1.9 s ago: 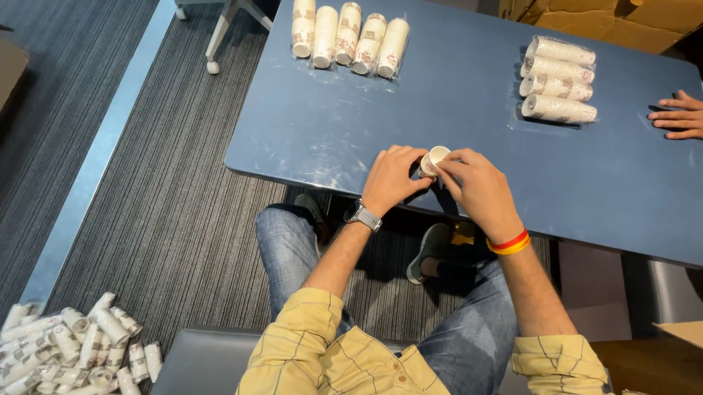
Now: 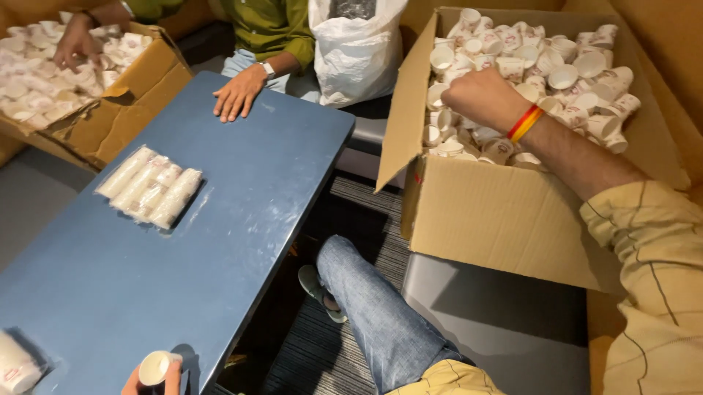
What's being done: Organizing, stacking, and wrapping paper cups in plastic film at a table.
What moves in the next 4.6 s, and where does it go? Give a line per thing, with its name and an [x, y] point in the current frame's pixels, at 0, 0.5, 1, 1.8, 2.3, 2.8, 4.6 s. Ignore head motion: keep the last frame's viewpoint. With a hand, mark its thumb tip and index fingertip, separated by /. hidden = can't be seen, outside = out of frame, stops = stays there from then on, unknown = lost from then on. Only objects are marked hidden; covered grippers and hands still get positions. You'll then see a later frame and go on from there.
tall stack of paper cups: hidden [140, 393] [154, 370] [130, 391] [149, 378] [150, 379] hidden
white paper cup: hidden [163, 379] outside hidden hidden hidden hidden
right hand: [461, 100]/[463, 101] [198, 372]/[182, 369] outside/[135, 388] [457, 122]/[463, 112] [474, 132]/[478, 112] [292, 352]/[280, 334] [490, 92]/[494, 84]

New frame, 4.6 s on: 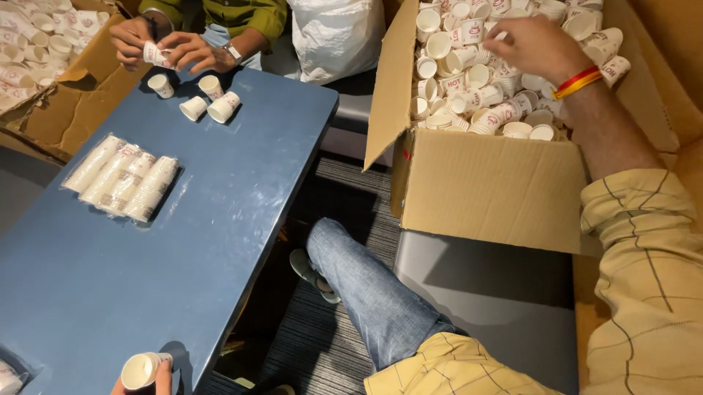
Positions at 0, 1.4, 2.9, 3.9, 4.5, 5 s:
right hand: [483, 57]/[487, 49] outside outside outside outside outside

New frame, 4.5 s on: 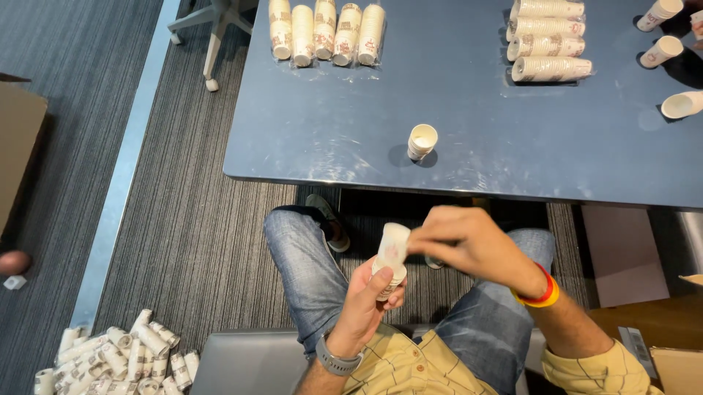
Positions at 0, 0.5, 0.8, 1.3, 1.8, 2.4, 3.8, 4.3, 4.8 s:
short stack of paper cups: [388, 279] [388, 277] [386, 265] [390, 265] [391, 264] [397, 268] hidden hidden hidden
white paper cup: [393, 244] [430, 134] hidden hidden hidden hidden hidden hidden hidden
left hand: [388, 267]/[407, 253] [383, 271]/[393, 260] [378, 257]/[393, 250] [385, 258]/[401, 245] [388, 258]/[400, 249] [402, 270]/[400, 246] unknown
right hand: [419, 243]/[414, 233] [437, 152]/[437, 136] [412, 263]/[404, 240] [445, 151]/[448, 144] [419, 229]/[414, 210] [449, 140]/[450, 131] outside outside outside

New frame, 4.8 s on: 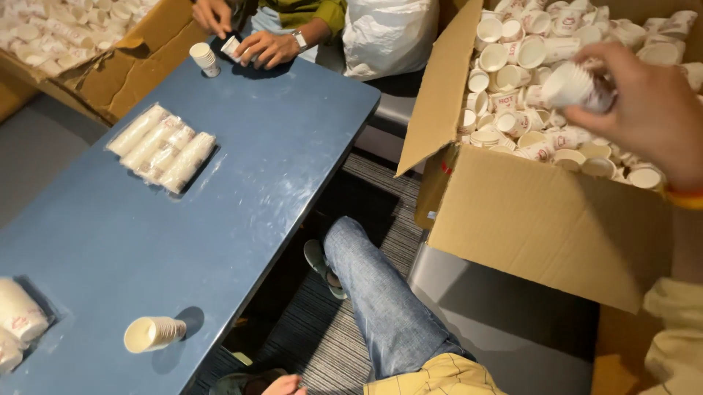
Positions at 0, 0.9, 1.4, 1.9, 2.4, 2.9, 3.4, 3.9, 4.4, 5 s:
short stack of paper cups: [577, 88] outside outside outside outside outside outside outside outside outside
right hand: [562, 118]/[575, 66] outside [146, 390]/[130, 394] outside outside [133, 377]/[117, 379] outside outside outside outside

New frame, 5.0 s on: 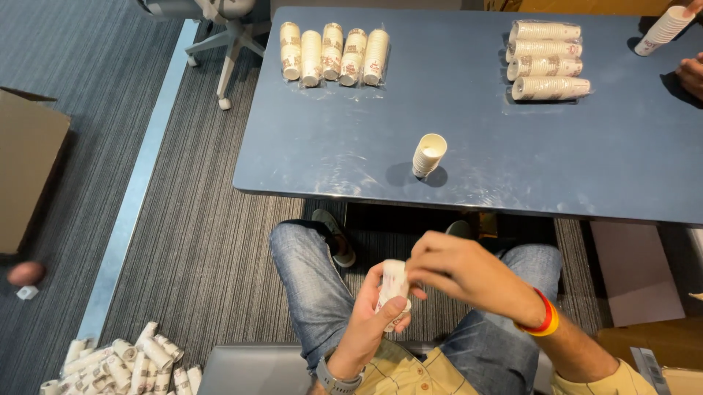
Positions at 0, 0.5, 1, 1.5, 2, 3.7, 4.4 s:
short stack of paper cups: [392, 309] [388, 308] [391, 305] [404, 313] [404, 221] hidden hidden
white paper cup: [393, 281] [437, 141] hidden hidden hidden hidden hidden
few nested paper cups: hidden hidden hidden hidden hidden outside [398, 292]
left hand: [401, 296]/[399, 264] [388, 303]/[394, 276] [391, 299]/[397, 268] [397, 300]/[414, 283] [414, 232]/[414, 211] unknown
right hand: [417, 278]/[413, 269] [446, 155]/[449, 141] [410, 312]/[406, 301] [463, 145]/[469, 135] [478, 200]/[484, 188] outside [452, 268]/[457, 255]

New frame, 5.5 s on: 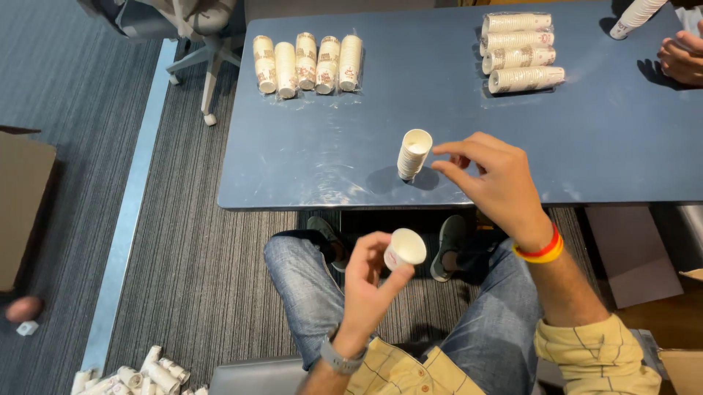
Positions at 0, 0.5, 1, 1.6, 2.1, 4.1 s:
tall stack of paper cups: [413, 155] [413, 155] [416, 166] [395, 160] [411, 157] hidden
few nested paper cups: [404, 250] [435, 139] hidden hidden hidden hidden
left hand: [412, 269]/[397, 240] [440, 174]/[399, 135] [439, 163]/[423, 149] [434, 167]/[419, 149] [425, 170]/[412, 157] [194, 394]/[162, 388]
right hand: [433, 171]/[436, 149] [427, 154]/[432, 140] [405, 147]/[417, 109] [373, 160]/[386, 157] [387, 150]/[399, 145] unknown

